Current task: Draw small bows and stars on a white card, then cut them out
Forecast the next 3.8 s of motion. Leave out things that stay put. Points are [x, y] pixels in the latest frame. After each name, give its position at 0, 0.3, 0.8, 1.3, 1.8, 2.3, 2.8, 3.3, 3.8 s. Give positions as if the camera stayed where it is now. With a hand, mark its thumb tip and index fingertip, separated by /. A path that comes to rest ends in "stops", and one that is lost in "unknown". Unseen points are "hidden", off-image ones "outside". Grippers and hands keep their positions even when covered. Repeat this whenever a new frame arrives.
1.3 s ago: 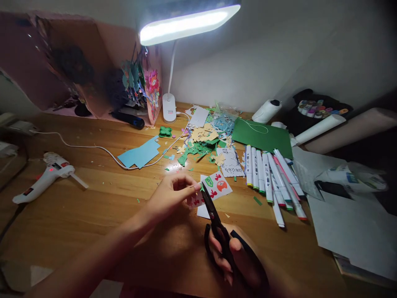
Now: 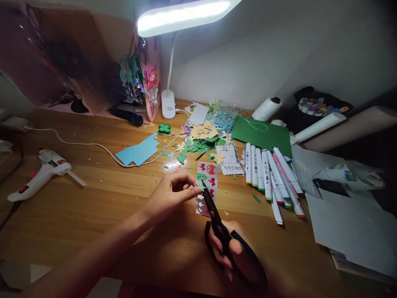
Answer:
white card with red and green drawings: [207, 188] [208, 185] [212, 185] [209, 189] [212, 189] [206, 191] [207, 194] stops
left hand: [206, 189]/[197, 194] [202, 185]/[196, 190] [205, 186]/[203, 192] [208, 190]/[201, 195] [206, 190]/[203, 194] [202, 191]/[197, 194] [200, 187]/[197, 193] stops
right hand: [234, 244]/[217, 252] [233, 244]/[218, 252] [234, 241]/[217, 249] [242, 244]/[212, 251] [234, 246]/[215, 251] [236, 252]/[215, 257] [235, 249]/[225, 253] [240, 248]/[221, 256] [244, 253]/[220, 260]

